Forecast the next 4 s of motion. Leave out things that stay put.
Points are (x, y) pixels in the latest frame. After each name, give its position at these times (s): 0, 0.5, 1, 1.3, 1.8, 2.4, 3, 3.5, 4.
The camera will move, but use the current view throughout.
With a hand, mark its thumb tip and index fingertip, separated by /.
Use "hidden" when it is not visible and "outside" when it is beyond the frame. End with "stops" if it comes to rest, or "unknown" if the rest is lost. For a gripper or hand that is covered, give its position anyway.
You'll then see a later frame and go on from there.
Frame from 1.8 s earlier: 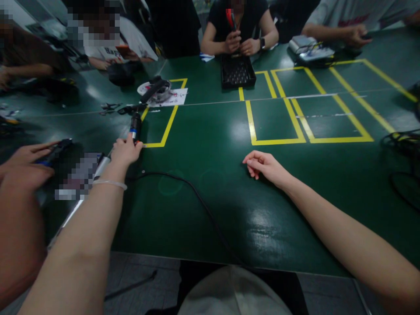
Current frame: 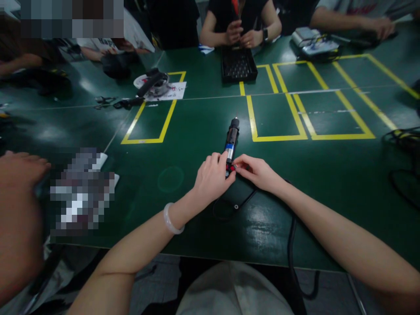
black and blue corded electric screwdriver: (231, 145) (232, 146) (231, 146) (232, 145) (233, 146) (189, 137) (135, 124) (133, 123) (154, 131)
left hand: (233, 171)/(228, 154) (235, 176)/(229, 154) (235, 176)/(228, 154) (235, 177)/(230, 153) (238, 171)/(229, 150) (193, 158)/(185, 141) (146, 138)/(131, 131) (145, 135)/(127, 133) (161, 145)/(151, 143)
right hand: (236, 170)/(234, 167) (237, 166)/(240, 167) (236, 174)/(238, 167) (235, 174)/(239, 170) (242, 172)/(238, 164) (248, 159)/(246, 157) (248, 161)/(246, 160) stops

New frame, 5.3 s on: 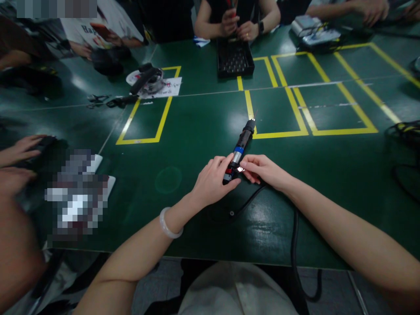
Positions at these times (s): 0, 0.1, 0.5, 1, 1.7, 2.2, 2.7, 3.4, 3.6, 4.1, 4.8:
black and blue corded electric screwdriver: (240, 149) (239, 149) (239, 149) (240, 150) (241, 150) (221, 141) (145, 126) (123, 122) (124, 121) (148, 128) (237, 144)
left hand: (239, 179)/(234, 156) (239, 179)/(234, 156) (239, 180)/(234, 156) (240, 183)/(235, 157) (243, 181)/(236, 156) (221, 169)/(220, 147) (157, 142)/(145, 130) (142, 135)/(122, 128) (140, 132)/(118, 129) (155, 142)/(146, 137) (238, 169)/(233, 148)
right hand: (238, 163)/(245, 171) (238, 163)/(244, 170) (240, 179)/(240, 177) (240, 181)/(239, 169) (240, 178)/(246, 177) (244, 163)/(249, 166) (243, 163)/(247, 166) (242, 164)/(244, 166) (242, 164)/(245, 166) (241, 162)/(245, 165) (241, 169)/(236, 164)

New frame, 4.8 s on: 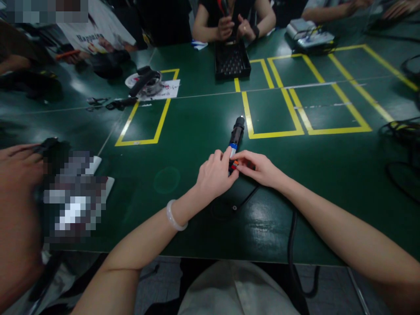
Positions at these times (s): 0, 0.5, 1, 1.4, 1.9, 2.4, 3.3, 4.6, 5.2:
black and blue corded electric screwdriver: (234, 144) (235, 145) (236, 146) (231, 146) (228, 145) (228, 144) (228, 144) (116, 126) (116, 126)
left hand: (235, 169)/(231, 148) (238, 177)/(232, 151) (236, 177)/(233, 152) (233, 176)/(228, 151) (231, 176)/(225, 150) (233, 176)/(226, 150) (233, 173)/(226, 148) (129, 143)/(113, 136) (130, 138)/(114, 137)
right hand: (238, 168)/(233, 163) (238, 162)/(243, 166) (238, 161)/(243, 165) (237, 171)/(239, 167) (235, 175)/(235, 171) (234, 174)/(236, 170) (242, 161)/(242, 160) (245, 156)/(245, 158) (243, 156)/(243, 158)

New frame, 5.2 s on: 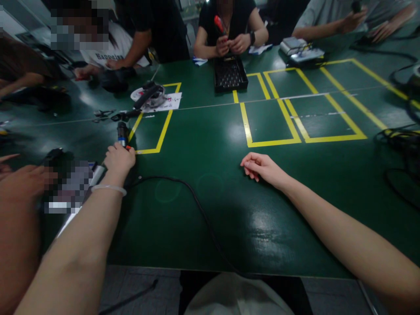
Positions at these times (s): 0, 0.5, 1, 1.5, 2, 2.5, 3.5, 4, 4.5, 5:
black and blue corded electric screwdriver: (122, 136) (164, 143) (230, 158) (233, 160) (230, 156) (230, 156) (230, 156) (230, 156) (231, 156) (227, 155)
left hand: (134, 148)/(119, 147) (170, 158)/(160, 153) (234, 182)/(226, 164) (235, 194)/(233, 164) (234, 188)/(228, 160) (235, 186)/(227, 161) (235, 187)/(228, 161) (239, 187)/(229, 161) (236, 184)/(228, 160) (229, 184)/(224, 160)
right hand: (243, 164)/(243, 166) (243, 163)/(243, 165) (235, 180)/(227, 175) (234, 181)/(239, 181) (236, 176)/(241, 177) (235, 183)/(236, 177) (234, 185)/(239, 181) (232, 184)/(238, 180) (235, 176)/(240, 178) (243, 163)/(248, 168)

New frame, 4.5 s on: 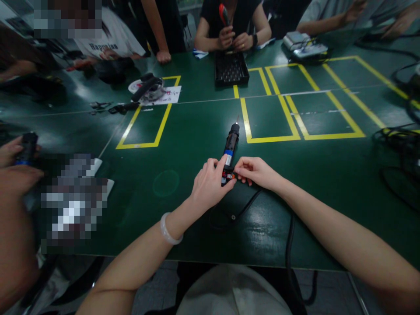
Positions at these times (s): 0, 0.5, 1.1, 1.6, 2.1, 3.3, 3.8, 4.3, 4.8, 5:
black and blue corded electric screwdriver: (229, 151) (226, 150) (169, 140) (126, 131) (122, 130) (231, 150) stops
left hand: (234, 179)/(227, 156) (227, 179)/(222, 155) (176, 160)/(166, 145) (140, 144)/(124, 138) (135, 147)/(118, 138) (232, 173)/(227, 153) (235, 182)/(229, 156) (236, 182)/(229, 157) (238, 182)/(232, 157) (239, 182)/(233, 156)
right hand: (233, 171)/(237, 173) (242, 158)/(246, 163) (242, 158)/(245, 163) (242, 165)/(245, 168) (244, 162)/(245, 166) (237, 175)/(229, 170) (237, 170)/(240, 172) (237, 178)/(238, 176) stops

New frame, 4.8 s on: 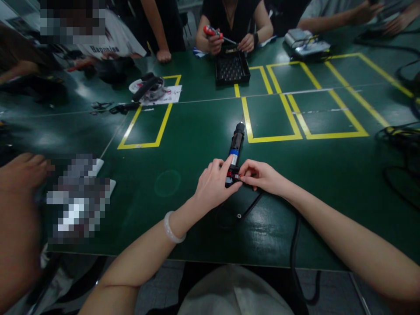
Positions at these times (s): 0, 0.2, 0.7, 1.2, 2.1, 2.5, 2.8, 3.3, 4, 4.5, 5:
black and blue corded electric screwdriver: (235, 151) (235, 151) (236, 150) (221, 148) (126, 131) (124, 130) (125, 131) (171, 142) (240, 159) (238, 156) (236, 150)
left hand: (240, 182)/(233, 157) (240, 182)/(234, 156) (241, 178)/(234, 156) (222, 175)/(217, 151) (137, 146)/(122, 140) (138, 146)/(118, 140) (133, 141)/(121, 142) (176, 160)/(166, 150) (237, 193)/(238, 162) (234, 189)/(234, 161) (238, 181)/(232, 155)
right hand: (239, 180)/(242, 176) (239, 180)/(242, 177) (243, 174)/(241, 174) (252, 162)/(250, 163) (250, 163)/(249, 164) (250, 163)/(249, 164) (249, 163)/(249, 165) (249, 162)/(246, 164) (237, 180)/(239, 180) (234, 175)/(240, 176) (239, 170)/(243, 169)

